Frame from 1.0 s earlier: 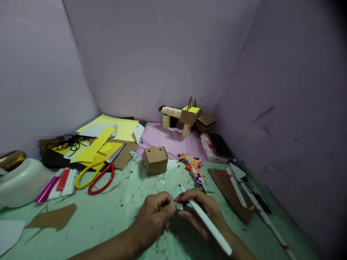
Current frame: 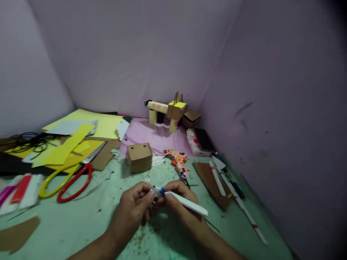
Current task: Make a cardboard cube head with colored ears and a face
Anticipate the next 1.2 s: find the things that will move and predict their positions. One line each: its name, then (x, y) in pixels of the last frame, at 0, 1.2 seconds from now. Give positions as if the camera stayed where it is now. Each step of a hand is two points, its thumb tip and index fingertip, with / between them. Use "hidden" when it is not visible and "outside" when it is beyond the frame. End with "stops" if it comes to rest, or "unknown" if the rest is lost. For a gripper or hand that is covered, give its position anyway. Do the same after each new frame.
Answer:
white marker with blue tip: (182, 201) (194, 191)
right hand: (166, 194)/(164, 192) (181, 179)/(179, 195)

